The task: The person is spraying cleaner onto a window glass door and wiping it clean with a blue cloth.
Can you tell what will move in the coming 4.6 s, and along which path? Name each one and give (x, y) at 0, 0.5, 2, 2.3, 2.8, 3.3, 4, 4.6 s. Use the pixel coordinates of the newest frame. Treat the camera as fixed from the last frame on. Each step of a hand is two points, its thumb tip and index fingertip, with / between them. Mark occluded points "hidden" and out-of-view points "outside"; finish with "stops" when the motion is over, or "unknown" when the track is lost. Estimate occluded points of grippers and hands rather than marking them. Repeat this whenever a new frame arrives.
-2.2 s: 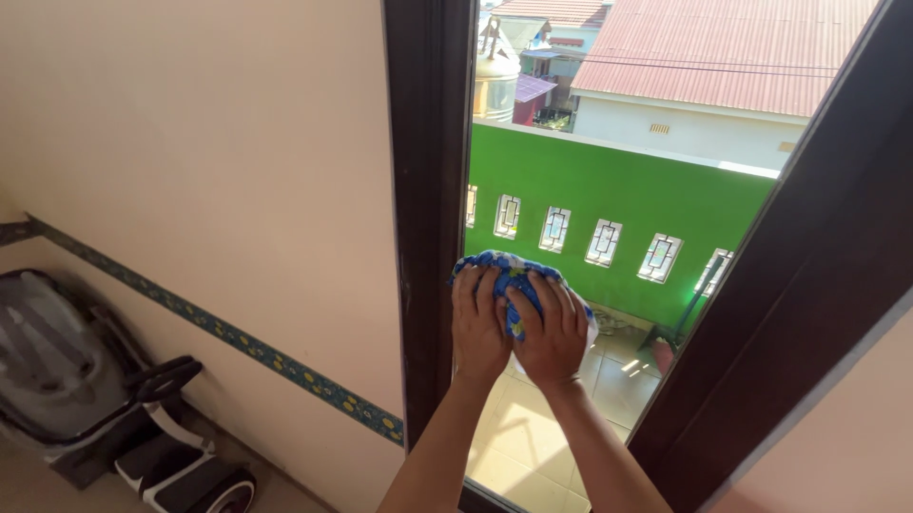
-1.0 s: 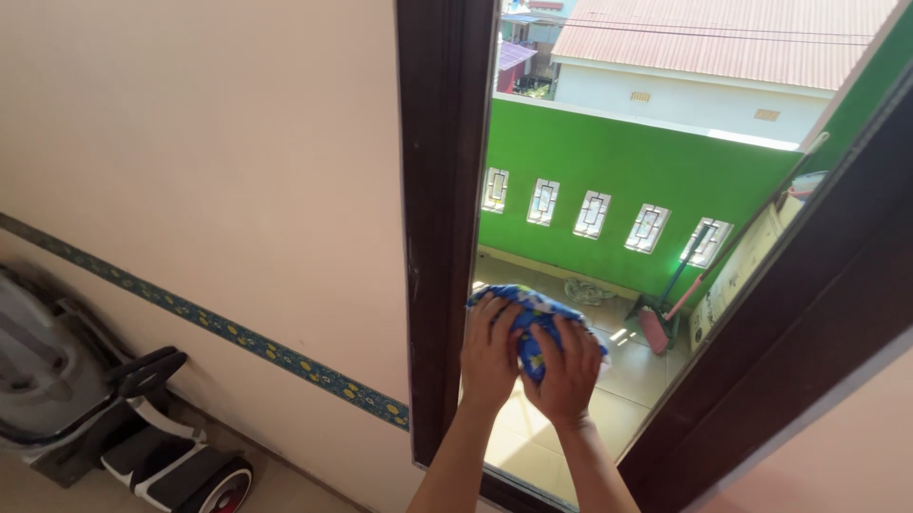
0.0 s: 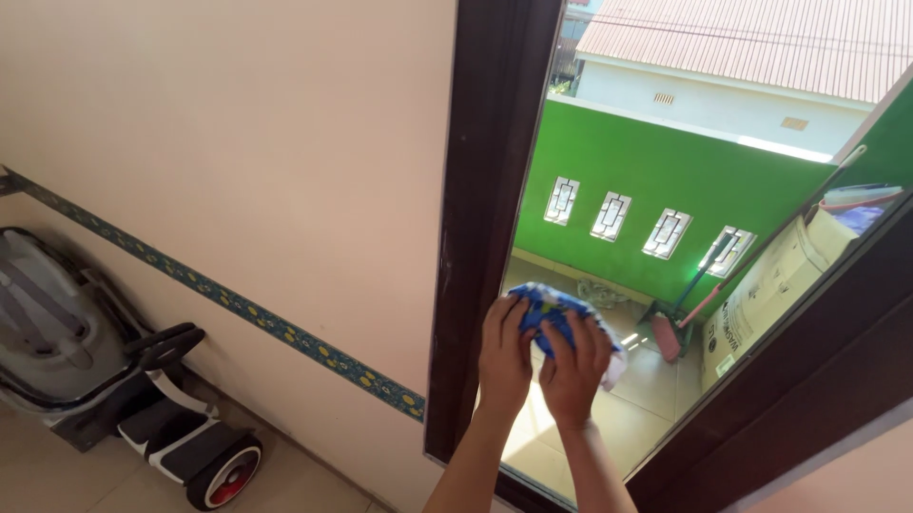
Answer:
blue patterned cloth: (559, 322) (562, 379) (628, 377) (603, 364) (588, 363) (634, 365) (628, 335) (606, 353)
left hand: (528, 326)/(526, 300) (545, 388)/(538, 363) (657, 401)/(599, 352) (605, 382)/(566, 345) (583, 396)/(562, 341) (602, 374)/(610, 356) (547, 342)/(557, 343) (598, 377)/(578, 349)
right hand: (556, 347)/(547, 324) (573, 406)/(559, 383) (649, 402)/(673, 391) (614, 388)/(645, 364) (592, 379)/(615, 362) (618, 380)/(667, 364) (586, 344)/(603, 325) (624, 341)/(634, 340)

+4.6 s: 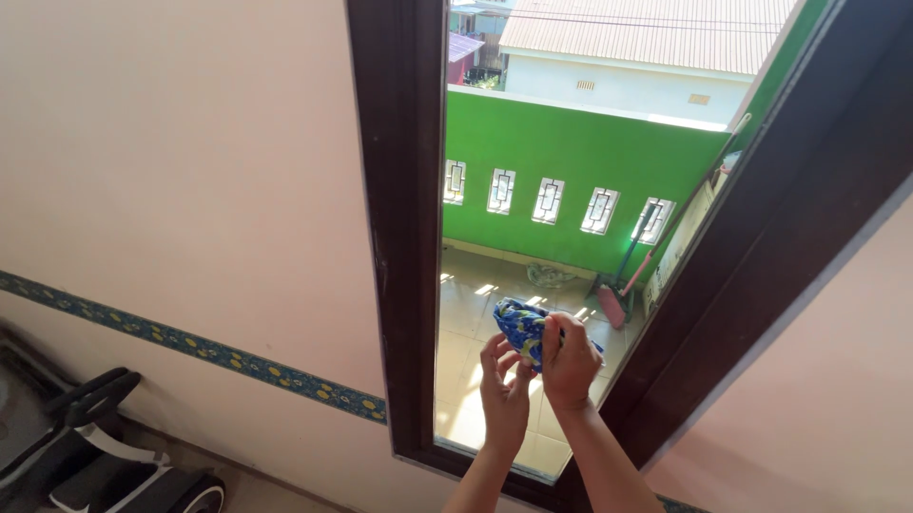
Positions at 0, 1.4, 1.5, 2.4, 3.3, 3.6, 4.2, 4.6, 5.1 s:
blue patterned cloth: (534, 332) (508, 377) (520, 383) (494, 368) (467, 322) (460, 346) (458, 283) (511, 283) (629, 272)
left hand: (530, 356)/(509, 332) (456, 323)/(440, 287) (453, 325)/(439, 286) (437, 340)/(445, 290) (458, 342)/(442, 309) (455, 342)/(436, 317) (468, 296)/(413, 275) (520, 285)/(476, 270) (642, 299)/(650, 269)
right hand: (548, 318)/(557, 316) (494, 397)/(486, 375) (515, 404)/(519, 382) (483, 386)/(482, 362) (457, 343)/(473, 310) (471, 362)/(476, 325) (690, 239)/(690, 247) (725, 206)/(724, 211) (723, 199)/(723, 198)

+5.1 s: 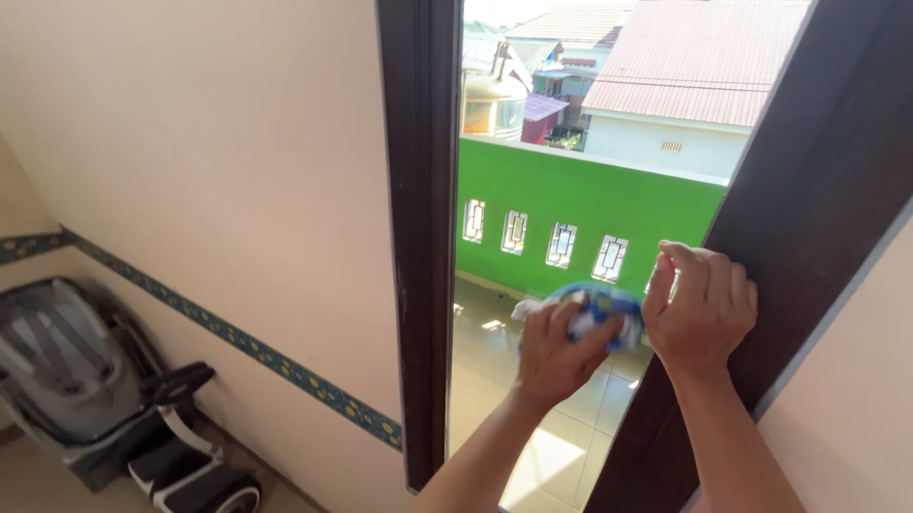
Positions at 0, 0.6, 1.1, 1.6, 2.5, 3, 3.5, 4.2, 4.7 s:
blue patterned cloth: (593, 316) (565, 163) (571, 280) (546, 196) (549, 337) (573, 267) (552, 395) (556, 253) (544, 373)
left hand: (607, 344)/(610, 314) (586, 193)/(592, 151) (593, 303)/(592, 275) (575, 211)/(561, 176) (559, 355)/(580, 344) (595, 290)/(598, 259) (579, 416)/(583, 406) (579, 276)/(572, 247) (562, 393)/(568, 378)
right hand: (665, 253)/(669, 253) (662, 249)/(669, 252) (688, 245)/(690, 228) (701, 251)/(719, 216) (674, 254)/(700, 218) (681, 266)/(695, 232) (682, 263)/(689, 230) (692, 273)/(697, 235) (687, 274)/(690, 243)

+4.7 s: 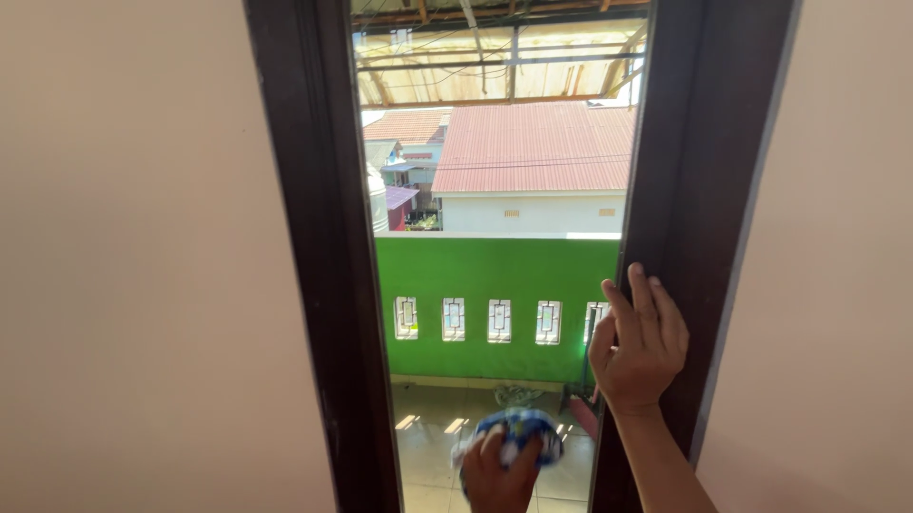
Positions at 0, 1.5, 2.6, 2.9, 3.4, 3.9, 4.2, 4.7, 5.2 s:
blue patterned cloth: (512, 440) (544, 493) (514, 358) (416, 354) (422, 377) (426, 372) (484, 340) (506, 475) (428, 371)
left hand: (534, 455)/(537, 437) (563, 501)/(575, 486) (537, 376)/(519, 350) (427, 348)/(398, 340) (442, 379)/(417, 365) (448, 379)/(424, 359) (509, 360)/(492, 331) (520, 490)/(526, 473) (453, 384)/(438, 363)
right hand: (619, 310)/(613, 284) (618, 402)/(624, 373) (624, 406)/(622, 378) (625, 407)/(621, 379) (625, 401)/(623, 370) (621, 403)/(624, 370) (623, 407)/(626, 375) (619, 407)/(622, 376) (617, 407)/(618, 375)

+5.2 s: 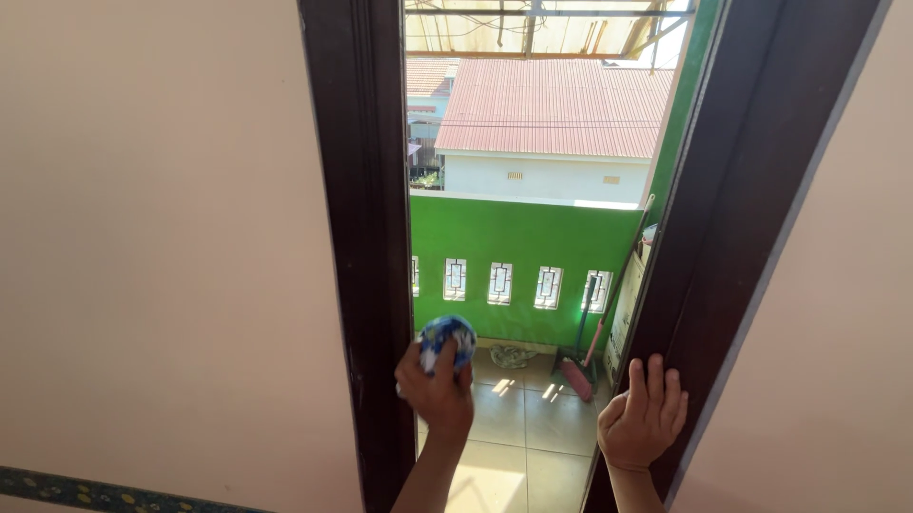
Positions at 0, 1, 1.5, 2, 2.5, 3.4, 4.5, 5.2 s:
blue patterned cloth: (447, 346) (477, 410) (479, 309) (585, 390) (456, 342) (588, 335) (563, 275) (486, 373)
left hand: (470, 360)/(457, 339) (497, 426)/(486, 401) (504, 319)/(478, 299) (620, 406)/(614, 382) (482, 352)/(459, 333) (619, 352)/(617, 321) (596, 289)/(580, 259) (508, 409)/(509, 375)

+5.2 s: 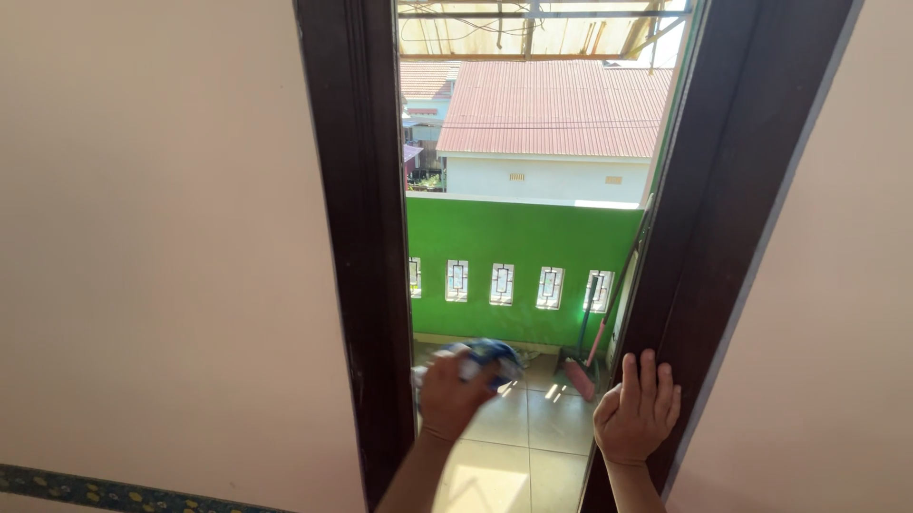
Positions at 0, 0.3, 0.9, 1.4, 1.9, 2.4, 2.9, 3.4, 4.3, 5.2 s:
blue patterned cloth: (478, 365) (446, 274) (510, 251) (518, 259) (565, 328) (436, 298) (533, 249) (561, 330) (496, 233) (492, 320)
left hand: (500, 399)/(500, 366) (480, 287)/(456, 264) (543, 267)/(525, 241) (555, 271)/(531, 244) (590, 347)/(600, 316) (459, 323)/(447, 293) (556, 266)/(538, 230) (595, 346)/(588, 318) (529, 240)/(501, 215) (522, 346)/(511, 314)
right hand: (626, 383)/(632, 355) (624, 382)/(629, 355) (635, 330)/(656, 301) (642, 291)/(653, 257) (648, 297)/(652, 257) stops

